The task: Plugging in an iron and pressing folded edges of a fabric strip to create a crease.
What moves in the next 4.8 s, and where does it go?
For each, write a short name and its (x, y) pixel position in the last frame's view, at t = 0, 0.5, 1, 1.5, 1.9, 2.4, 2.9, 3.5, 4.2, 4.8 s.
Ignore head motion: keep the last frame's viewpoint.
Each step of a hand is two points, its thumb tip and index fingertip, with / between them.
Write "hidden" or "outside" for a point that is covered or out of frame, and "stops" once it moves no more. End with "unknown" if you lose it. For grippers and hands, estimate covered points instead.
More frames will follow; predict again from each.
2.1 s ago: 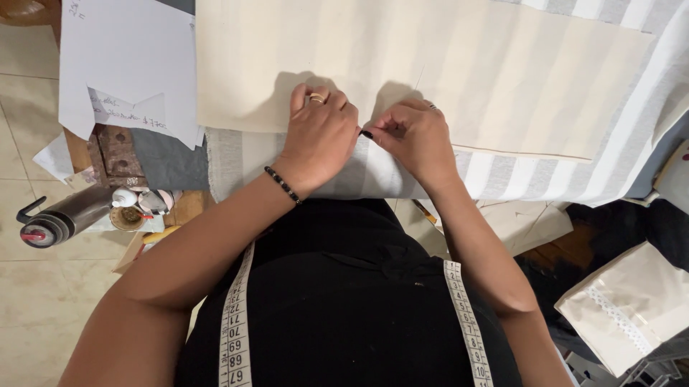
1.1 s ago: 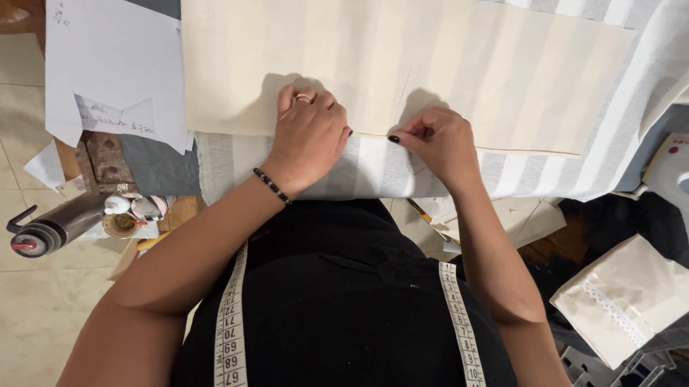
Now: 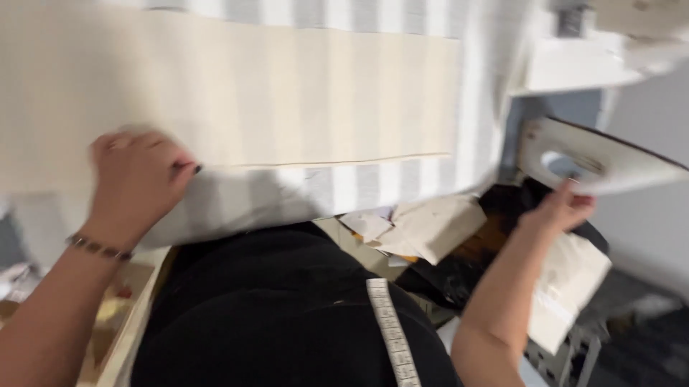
cream fabric strip: (199, 95) (224, 99) (213, 90) (181, 92) (205, 87) (198, 88) (242, 81) (196, 79) (205, 85) (221, 87)
white clothes iron: (598, 159) (401, 199) (182, 203) (104, 201) (208, 199) (601, 172) (531, 163) (387, 145) stops
left hand: (187, 167)/(187, 175) (182, 161)/(181, 181) (199, 165)/(188, 163) (145, 169)/(141, 174) (154, 168)/(150, 167) (142, 181)/(153, 191) (136, 171)/(141, 167) (123, 162)/(116, 172) (145, 157)/(129, 165) (157, 162)/(142, 167)
right hand: (575, 177)/(583, 191) (447, 201)/(458, 174) (269, 200)/(263, 171) (233, 196)/(222, 166) (289, 196)/(284, 166) (664, 210)/(659, 207) (524, 161)/(519, 155) (184, 171)/(177, 173) (174, 170)/(178, 166) (177, 167)/(181, 158)

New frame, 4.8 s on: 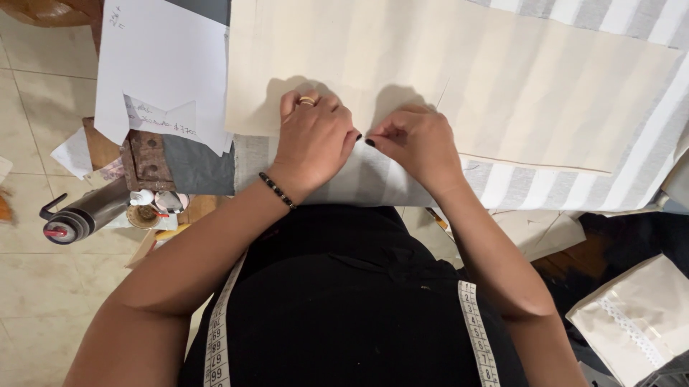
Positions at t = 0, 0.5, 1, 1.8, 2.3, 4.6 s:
cream fabric strip: (439, 73) (439, 72) (434, 75) (419, 83) (400, 65) (441, 76)
white clothes iron: (679, 187) (679, 187) (679, 187) (676, 229) (396, 196) hidden
left hand: (350, 132)/(338, 135) (345, 130)/(334, 137) (354, 131)/(340, 133) (344, 134)/(330, 159) (342, 130)/(334, 130) (324, 147)/(325, 138)
right hand: (372, 142)/(378, 134) (375, 140)/(379, 135) (574, 168)/(585, 171) (687, 231)/outside (433, 187)/(428, 157) unknown

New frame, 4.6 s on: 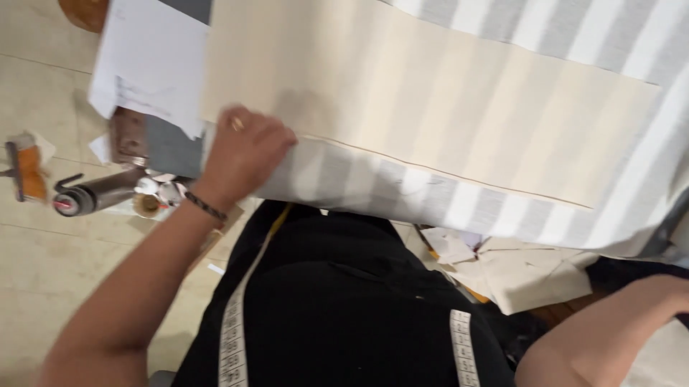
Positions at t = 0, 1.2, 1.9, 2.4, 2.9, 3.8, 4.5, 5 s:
cream fabric strip: (404, 90) (370, 82) (380, 81) (387, 84) (388, 94) (375, 92) (339, 85) (323, 79)
white clothes iron: hidden hidden (554, 205) (554, 205) (554, 205) (521, 238) (232, 158) (200, 146)
left hand: (289, 145)/(290, 137) (289, 134)/(278, 134) (287, 131)/(273, 130) (283, 131)/(273, 131) (288, 133)/(275, 132) (279, 127)/(268, 139) (266, 128)/(265, 123) (255, 123)/(248, 125)

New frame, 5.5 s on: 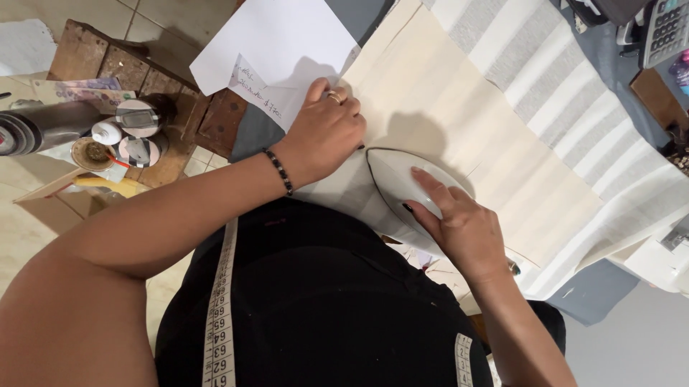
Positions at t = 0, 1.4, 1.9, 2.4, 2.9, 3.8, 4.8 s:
white clothes iron: (420, 196) (400, 179) (397, 179) (384, 165) (379, 161) (364, 155) (539, 349)
left hand: (358, 134)/(349, 128) (321, 121)/(333, 130) (320, 109)/(308, 121) (320, 132)/(318, 120) (279, 104)/(292, 114) (284, 117)/(284, 119) (317, 129)/(324, 126)
right hand: (412, 204)/(415, 174) (392, 194)/(401, 157) (391, 192)/(398, 157) (374, 183)/(383, 144) (370, 180)/(376, 141) (347, 172)/(353, 132) (585, 363)/(580, 364)

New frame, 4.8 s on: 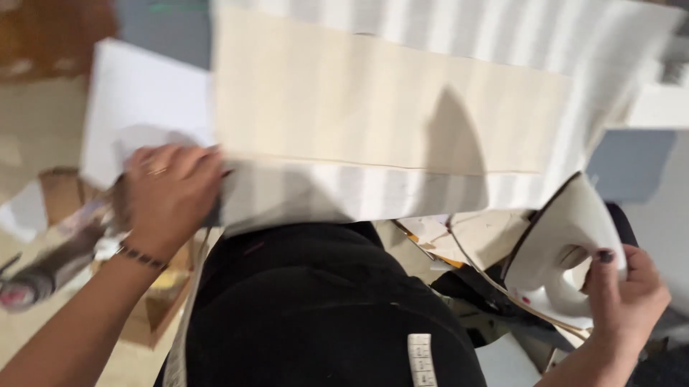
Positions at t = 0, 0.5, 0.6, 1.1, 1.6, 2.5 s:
white clothes iron: (565, 256) outside outside (678, 182) (672, 185) (672, 185)
right hand: (604, 251)/(606, 254) outside outside (673, 205)/outside (551, 184)/(557, 175) (552, 104)/(563, 107)

